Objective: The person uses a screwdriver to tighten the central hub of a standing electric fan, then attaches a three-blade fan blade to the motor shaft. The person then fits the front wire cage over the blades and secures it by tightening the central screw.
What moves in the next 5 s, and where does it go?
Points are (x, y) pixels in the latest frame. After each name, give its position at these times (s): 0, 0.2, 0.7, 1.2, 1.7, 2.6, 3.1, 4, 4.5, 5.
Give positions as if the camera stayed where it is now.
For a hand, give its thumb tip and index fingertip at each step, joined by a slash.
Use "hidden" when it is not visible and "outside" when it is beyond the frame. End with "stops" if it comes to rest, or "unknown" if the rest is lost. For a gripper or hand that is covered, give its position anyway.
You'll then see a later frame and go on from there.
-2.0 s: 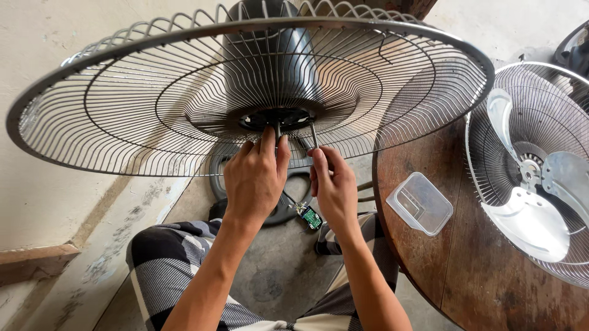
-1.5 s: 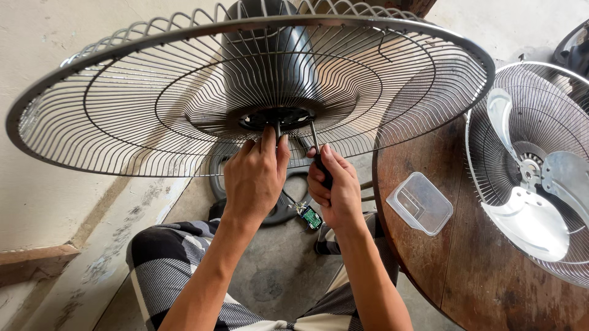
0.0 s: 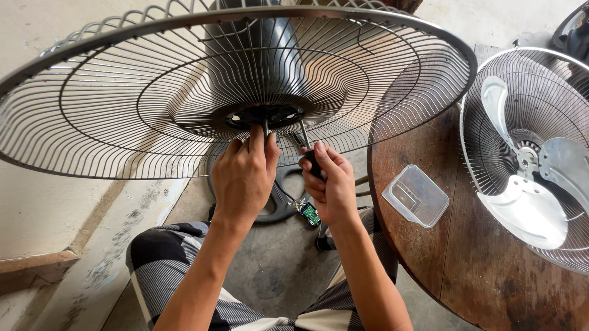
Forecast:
right hand: (322, 145)/(308, 152) (324, 142)/(307, 151) (319, 153)/(315, 145) (308, 158)/(316, 145) (320, 151)/(307, 147) (306, 157)/(312, 151) (318, 151)/(302, 154) (309, 156)/(308, 158) (314, 153)/(293, 161) (320, 150)/(307, 163)

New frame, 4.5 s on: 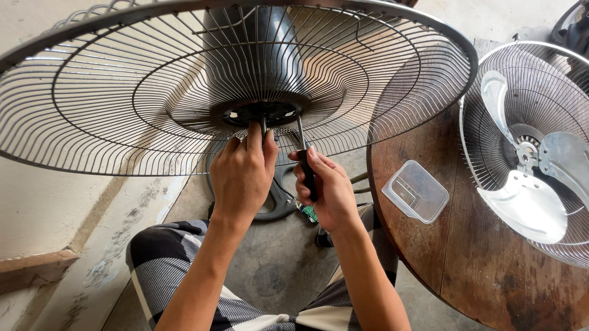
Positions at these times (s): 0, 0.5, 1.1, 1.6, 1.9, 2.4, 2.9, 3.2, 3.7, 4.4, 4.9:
left hand: (272, 134)/(260, 126) (273, 134)/(262, 128) (270, 133)/(258, 124) (269, 134)/(257, 127) (268, 133)/(258, 127) (268, 133)/(257, 125) (268, 133)/(258, 128) (268, 133)/(258, 128) (268, 134)/(258, 133) stops
right hand: (314, 150)/(294, 158) (321, 146)/(307, 159) (309, 150)/(304, 158) (303, 151)/(301, 158) (312, 148)/(295, 156) (316, 146)/(299, 157) (318, 145)/(299, 157) (318, 145)/(299, 157) (317, 146)/(300, 158) (315, 147)/(300, 157) (310, 149)/(290, 159)

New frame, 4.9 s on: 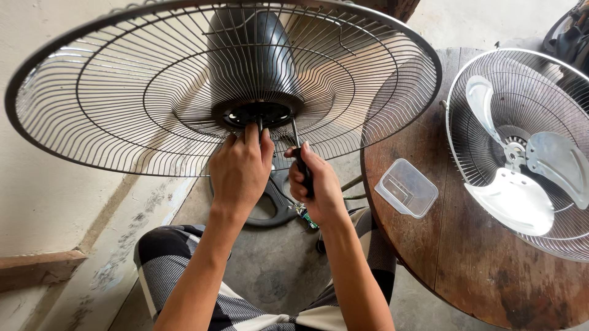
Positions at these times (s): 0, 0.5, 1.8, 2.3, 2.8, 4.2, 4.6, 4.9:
black-handled screwdriver: (300, 155) (301, 153) (309, 161) (360, 202) (437, 246) (430, 243) (436, 247) (436, 247)
left hand: (266, 131)/(259, 135) (268, 132)/(259, 132) (269, 132)/(257, 131) (306, 174)/(297, 179) (380, 229)/(373, 223) (409, 243)/(408, 229) (466, 237)/(464, 222) (486, 207)/(478, 189)
right hand: (308, 145)/(289, 155) (300, 143)/(289, 153) (315, 149)/(300, 157) (355, 212)/(355, 187) (430, 251)/(437, 237) (428, 258)/(445, 240) (509, 261)/(515, 250) (519, 232)/(530, 227)

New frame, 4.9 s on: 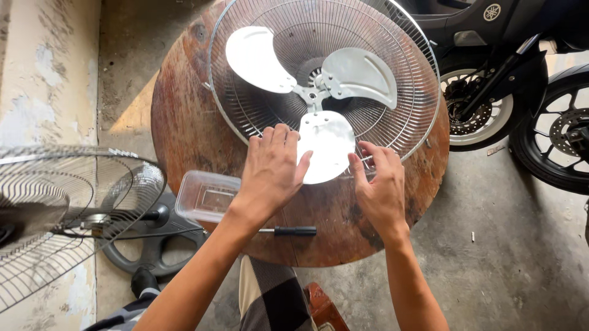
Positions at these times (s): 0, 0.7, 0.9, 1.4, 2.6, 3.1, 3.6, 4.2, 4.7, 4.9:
three-blade metal fan propeller: (314, 95) (316, 90) (313, 92) (304, 104) (265, 174) (188, 228) (106, 281) (73, 250) (65, 238) (65, 234)
left hand: (309, 155)/(295, 143) (329, 151)/(310, 119) (327, 151)/(307, 120) (319, 156)/(295, 133) (255, 275)/(226, 245) (181, 300)/(148, 274) (86, 316)/(76, 296) (54, 275)/(51, 252) (39, 265)/(27, 245) (42, 256)/(38, 238)
right hand: (351, 157)/(361, 144) (342, 144)/(356, 120) (340, 143)/(356, 117) (335, 151)/(342, 127) (281, 181)/(274, 177) (194, 238)/(190, 226) (115, 287)/(99, 275) (77, 257)/(70, 246) (74, 242)/(65, 228) (68, 239)/(58, 225)

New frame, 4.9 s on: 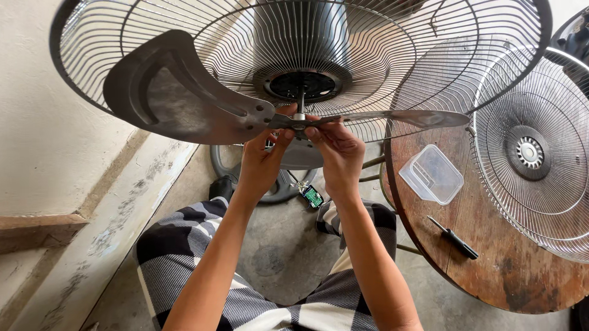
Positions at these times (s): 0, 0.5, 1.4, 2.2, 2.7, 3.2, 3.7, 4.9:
three-blade metal fan propeller: (299, 123) (302, 119) (304, 118) (303, 118) (300, 121) (302, 119) (300, 117) (307, 110)
left hand: (293, 131)/(295, 114) (296, 125)/(297, 102) (300, 122)/(305, 104) (299, 121)/(302, 92) (292, 131)/(291, 105) (294, 124)/(297, 117) (301, 126)/(308, 99) (297, 124)/(293, 101)
right hand: (310, 132)/(312, 116) (313, 128)/(315, 112) (315, 129)/(315, 117) (310, 126)/(312, 114) (308, 130)/(302, 121) (310, 128)/(298, 123) (307, 126)/(296, 123) (323, 120)/(322, 109)

